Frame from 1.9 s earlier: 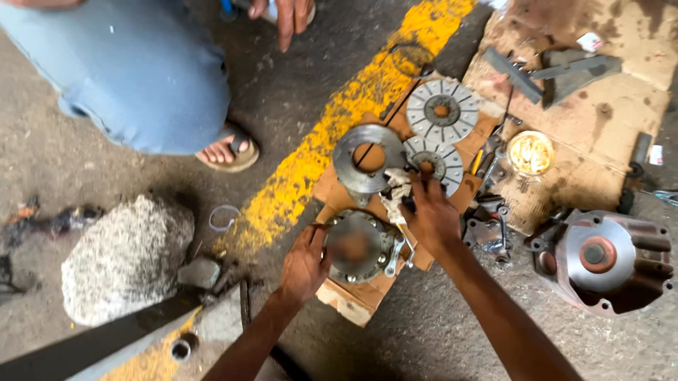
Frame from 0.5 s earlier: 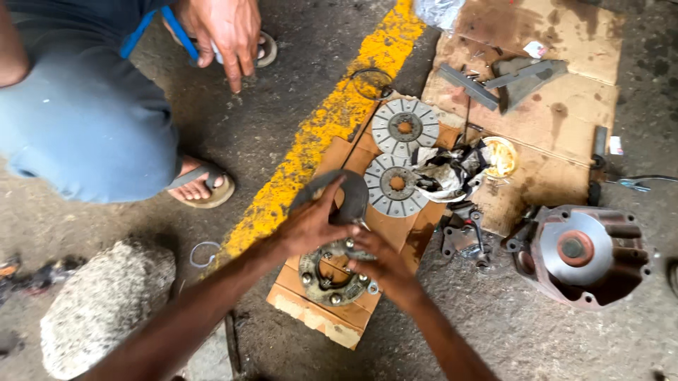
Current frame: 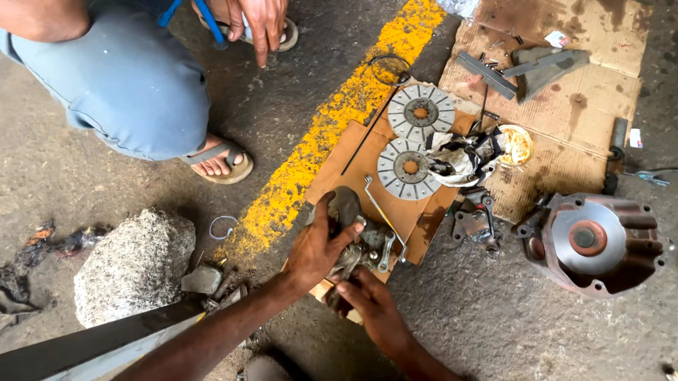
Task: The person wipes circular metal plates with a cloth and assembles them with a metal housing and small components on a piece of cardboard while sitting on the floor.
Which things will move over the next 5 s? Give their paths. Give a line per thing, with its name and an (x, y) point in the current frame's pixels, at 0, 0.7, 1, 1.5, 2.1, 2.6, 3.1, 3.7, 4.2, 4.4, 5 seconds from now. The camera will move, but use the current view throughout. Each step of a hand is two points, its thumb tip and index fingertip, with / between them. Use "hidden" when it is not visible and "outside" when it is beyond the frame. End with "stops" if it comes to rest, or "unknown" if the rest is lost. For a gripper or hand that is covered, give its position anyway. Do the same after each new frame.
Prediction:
smooth steel ring plate: (339, 224) (345, 253) (345, 254) (357, 270) (352, 267) (355, 264) (353, 268) (348, 260) (327, 228) (324, 237) (334, 255)
left hand: (360, 226)/(328, 189) (388, 305)/(368, 238) (381, 312)/(371, 246) (358, 347)/(384, 280) (337, 265)/(319, 237) (339, 254)/(331, 230) (326, 259)/(317, 260) (322, 271)/(328, 268) (298, 251)/(305, 243) (298, 258)/(303, 251) (310, 273)/(314, 262)
right hand: (344, 286)/(335, 283) (372, 318)/(360, 314) (358, 326)/(353, 311) (387, 284)/(376, 275) (375, 283)/(371, 274) (374, 288)/(372, 289) (380, 274)/(385, 270) (372, 251)/(374, 242) (386, 275)/(396, 260) (417, 245)/(415, 235) (382, 298)/(383, 295)

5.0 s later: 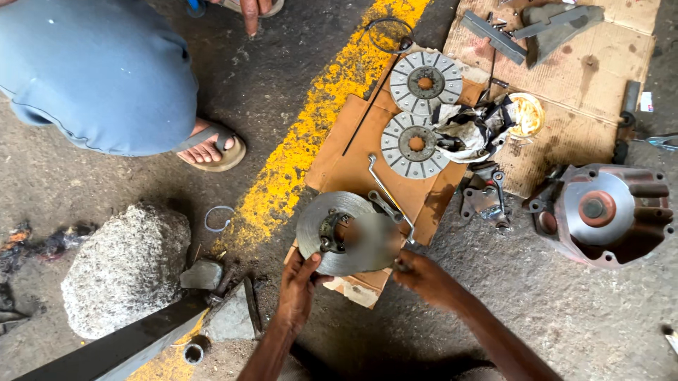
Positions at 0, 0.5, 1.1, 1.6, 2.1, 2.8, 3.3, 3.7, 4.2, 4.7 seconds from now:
smooth steel ring plate: (340, 233) (346, 232) (355, 236) (350, 240) (348, 236) (355, 233) (358, 239) (355, 238) stops
left hand: (317, 254)/(319, 241) (321, 251)/(325, 238) (327, 241)/(331, 235) (334, 266)/(330, 254) (332, 261)/(330, 251) (321, 237)/(323, 228) (330, 222)/(333, 211) (332, 219)/(327, 207) (336, 214)/(335, 204) (330, 211)/(327, 201)
right hand: (392, 274)/(392, 270) (397, 270)/(392, 258) (392, 290)/(390, 278) (405, 268)/(401, 255) (404, 263)/(400, 248) (382, 292)/(379, 282) (353, 295)/(349, 296) (342, 293)/(340, 295) (336, 288)/(334, 290) (340, 286)/(336, 288)

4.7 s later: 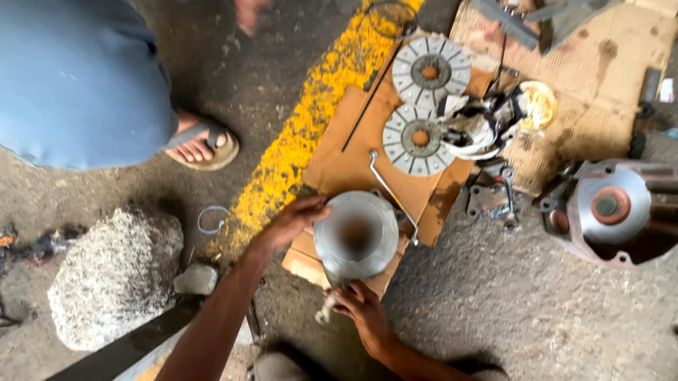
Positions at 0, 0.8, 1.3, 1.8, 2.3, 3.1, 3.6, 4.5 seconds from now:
smooth steel ring plate: (355, 234) (349, 229) (353, 231) (392, 273) (351, 214) (341, 227) (341, 232) (341, 235)
left hand: (330, 210)/(327, 199) (316, 241)/(316, 224) (318, 233)/(320, 223) (308, 226)/(309, 215) (316, 226)/(317, 210) (330, 257)/(334, 250) (316, 255)/(325, 256) (326, 261)/(350, 283)
right hand: (341, 287)/(336, 289) (399, 246)/(396, 245) (415, 248)/(404, 230) (386, 225)/(384, 202) (410, 234)/(402, 207) (356, 160)/(351, 166) (351, 172)/(344, 170) (328, 183)/(320, 180)

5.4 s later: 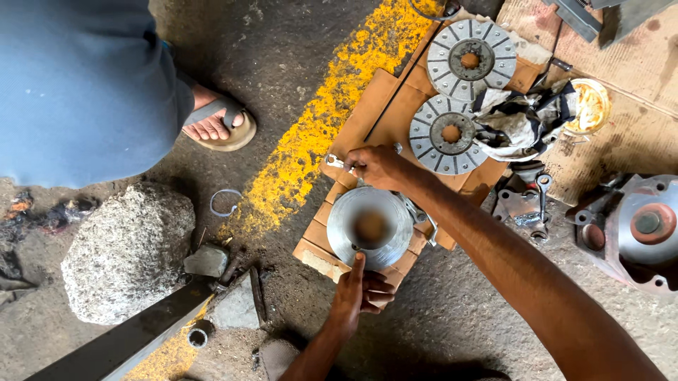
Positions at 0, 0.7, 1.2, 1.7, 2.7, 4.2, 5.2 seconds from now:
black and white rag: (520, 122) (520, 122) (530, 117) (449, 125) (477, 135) (543, 112) (543, 112)
smooth steel ring plate: (370, 228) (378, 221) (400, 229) (400, 229) (400, 229) (385, 226) (382, 231)
left hand: (356, 254)/(381, 279) (366, 257)/(372, 276) (453, 157)/(443, 151) (458, 75)/(439, 82) (486, 104)/(462, 115) (361, 181)/(350, 171) (390, 198)/(386, 160)
right hand: (354, 172)/(348, 170) (430, 181)/(430, 180) (539, 124)/(542, 113) (515, 177)/(501, 167) (530, 109)/(537, 113) (424, 196)/(418, 185) (496, 166)/(505, 151)

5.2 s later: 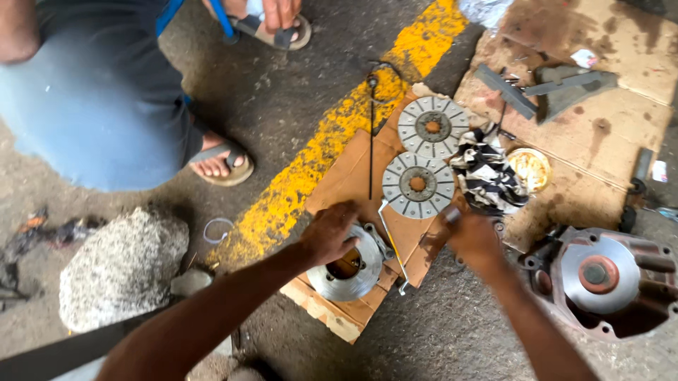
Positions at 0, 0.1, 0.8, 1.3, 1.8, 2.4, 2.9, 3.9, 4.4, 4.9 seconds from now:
green-handled yellow screwdriver: hidden hidden (421, 281) (411, 275) (403, 269) (409, 306) (430, 324) (384, 330) (365, 333) (356, 324)
left hand: (359, 241)/(357, 207) (349, 244)/(334, 208) (330, 258)/(313, 236) (333, 252)/(316, 221) (332, 250)/(311, 222) (327, 257)/(320, 225) (334, 257)/(338, 242) (327, 280)/(328, 277) (325, 275)/(328, 263) (326, 272)/(330, 268)
right hand: (446, 217)/(455, 205) (396, 247)/(400, 240) (359, 255)/(376, 241) (363, 253)/(381, 249) (374, 257)/(386, 256) (365, 278)/(378, 280) (395, 281)/(393, 279) (367, 295)/(358, 299) (360, 317)/(356, 304) (348, 311)/(348, 297)

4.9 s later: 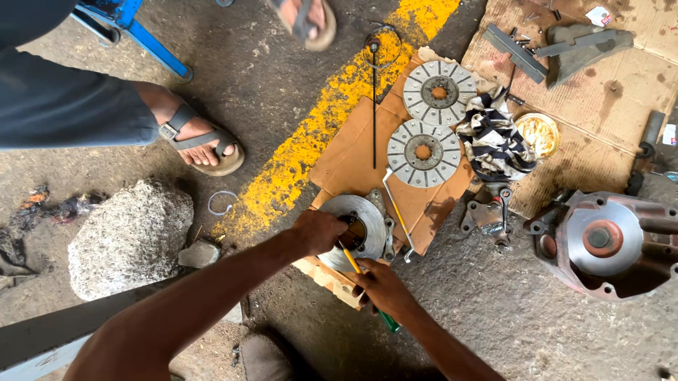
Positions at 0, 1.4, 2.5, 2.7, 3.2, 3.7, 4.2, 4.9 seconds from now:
smooth steel ring plate: (350, 233) (346, 237) (356, 235) (356, 234) (350, 237) (341, 220) (352, 229) (352, 240)
green-handled yellow screwdriver: (367, 286) (349, 291) (439, 228) stops
left hand: (334, 239)/(337, 235) (349, 214)/(340, 198) (321, 249)/(326, 249) (322, 246)/(326, 248) (321, 244)/(324, 246) (375, 219)/(363, 217) (336, 240)/(325, 230) (329, 246)/(320, 238)
right hand: (356, 276)/(355, 263) (344, 293)/(343, 306) (331, 274)/(339, 237) (335, 273)/(340, 237) (330, 277)/(337, 237) (406, 232)/(408, 213) (356, 240)/(354, 227) (360, 245)/(362, 241)

